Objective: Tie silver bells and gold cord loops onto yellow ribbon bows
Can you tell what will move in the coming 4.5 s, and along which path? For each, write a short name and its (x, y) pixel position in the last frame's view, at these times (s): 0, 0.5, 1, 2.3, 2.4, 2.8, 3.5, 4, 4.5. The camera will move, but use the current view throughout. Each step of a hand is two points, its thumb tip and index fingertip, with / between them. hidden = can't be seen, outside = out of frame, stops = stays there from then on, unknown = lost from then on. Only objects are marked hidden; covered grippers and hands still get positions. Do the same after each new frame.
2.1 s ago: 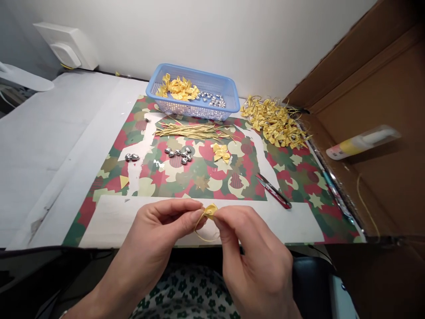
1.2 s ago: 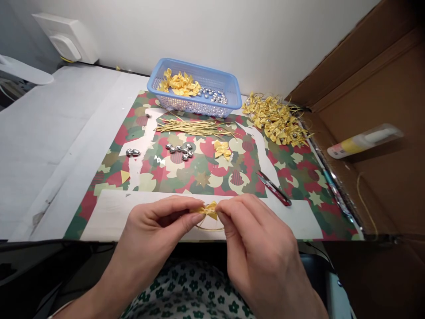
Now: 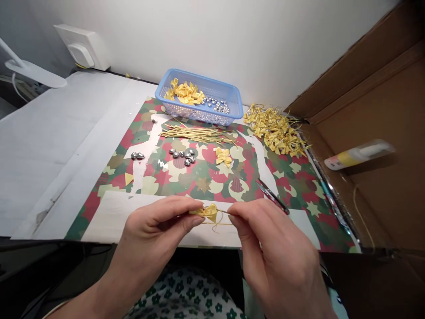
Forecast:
yellow ribbon bow with silver bell and gold cord: (209, 213) (201, 204) (205, 213) (206, 202) (205, 201) (205, 201) (212, 212) (211, 207) (209, 209)
left hand: (200, 214)/(206, 207) (196, 205)/(197, 199) (197, 210)/(197, 205) (200, 205)/(201, 196) (198, 204)/(201, 196) (195, 204)/(204, 198) (192, 220)/(214, 210) (193, 218)/(216, 213) (193, 223)/(221, 220)
right hand: (242, 217)/(229, 220) (274, 207)/(267, 210) (330, 203)/(330, 193) (226, 217)/(221, 219) (226, 214)/(220, 215) (220, 211)/(214, 197) (237, 221)/(223, 232) (232, 222)/(217, 231) (234, 226)/(217, 234)

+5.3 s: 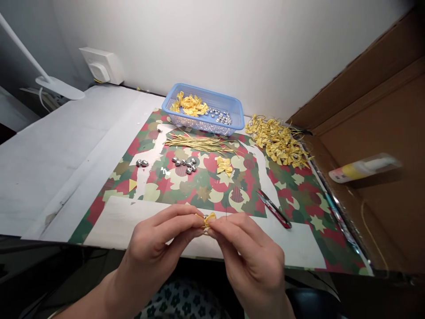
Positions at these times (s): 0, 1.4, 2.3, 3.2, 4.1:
left hand: (195, 226)/(209, 225) (197, 229)/(208, 226) (196, 227)/(207, 233) (196, 228)/(209, 227) (196, 227)/(202, 229)
right hand: (221, 228)/(207, 223) (218, 227)/(205, 226) (221, 230)/(208, 230) (223, 229)/(209, 236) (215, 226)/(206, 240)

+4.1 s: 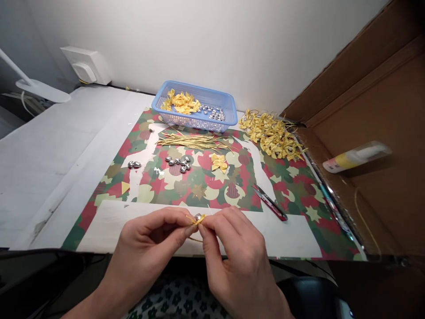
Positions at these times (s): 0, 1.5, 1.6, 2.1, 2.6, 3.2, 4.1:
yellow ribbon bow with silver bell and gold cord: (198, 221) (197, 211) (196, 213) (196, 215) (196, 215) (199, 222) (199, 227)
left hand: (190, 226)/(195, 228) (196, 212)/(183, 208) (196, 214)/(184, 209) (193, 217)/(186, 207) (196, 216)/(187, 209) (200, 219)/(195, 220) (201, 222)/(197, 225)

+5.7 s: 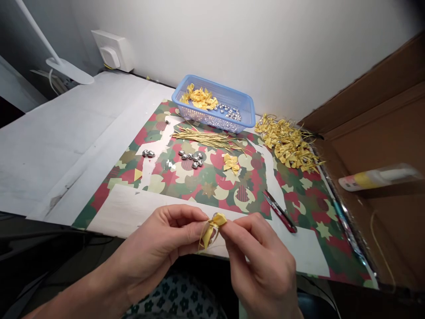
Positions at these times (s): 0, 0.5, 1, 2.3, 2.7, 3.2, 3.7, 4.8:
yellow ribbon bow with silver bell and gold cord: (214, 224) (215, 225) (213, 225) (211, 232) (212, 234) (213, 233) (212, 233) (216, 235)
left hand: (215, 221)/(212, 223) (216, 228)/(216, 229) (217, 226)/(214, 229) (217, 232)/(215, 235) (218, 236)/(214, 240) (218, 234)/(215, 238) (217, 235)/(213, 238) (218, 236)/(217, 243)

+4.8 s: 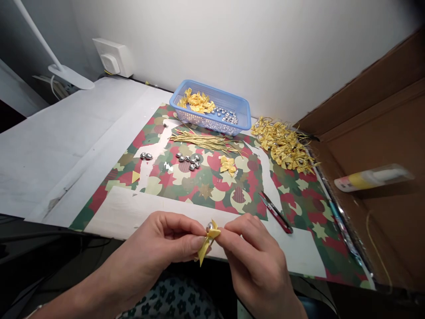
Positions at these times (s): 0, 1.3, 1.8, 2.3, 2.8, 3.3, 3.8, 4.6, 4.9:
yellow ribbon bow with silver bell and gold cord: (211, 235) (210, 237) (211, 222) (202, 237) (203, 234) (197, 220) (200, 241) (199, 231) (198, 231)
left hand: (212, 236)/(211, 243) (210, 238)/(211, 242) (199, 228)/(205, 236) (204, 235)/(193, 239) (204, 233)/(194, 237) (186, 226)/(192, 234) (203, 237)/(190, 239) (201, 228)/(186, 231) (200, 228)/(187, 233)
right hand: (231, 235)/(207, 232) (231, 235)/(220, 234) (208, 237)/(204, 249) (228, 228)/(225, 231) (207, 244)/(203, 243) (228, 244)/(223, 265) (248, 230)/(240, 225) (238, 226)/(226, 214) (227, 232)/(213, 229)

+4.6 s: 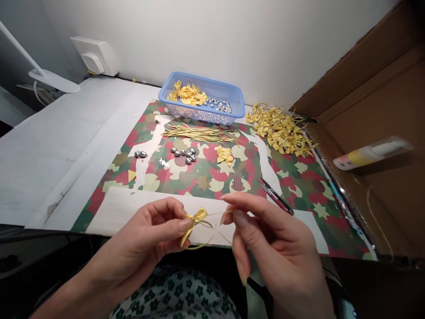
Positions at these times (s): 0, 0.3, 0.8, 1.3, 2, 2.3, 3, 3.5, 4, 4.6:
yellow ribbon bow with silver bell and gold cord: (196, 220) (196, 220) (195, 218) (191, 215) (194, 217) (193, 214) (196, 216) (189, 211) (189, 215) (182, 218)
left hand: (198, 217)/(184, 221) (198, 217)/(186, 223) (195, 220)/(191, 227) (193, 215)/(187, 221) (195, 221)/(191, 224) (195, 216)/(188, 223) (201, 213)/(189, 217) (195, 210)/(187, 216) (193, 212)/(183, 218) (196, 225)/(183, 220)
right hand: (234, 210)/(221, 200) (225, 218)/(209, 215) (213, 219)/(195, 224) (218, 218)/(203, 222) (211, 219)/(196, 222) (215, 220)/(199, 221) (212, 214)/(201, 223) (223, 210)/(211, 206) (199, 230)/(183, 229) (192, 236)/(186, 251)

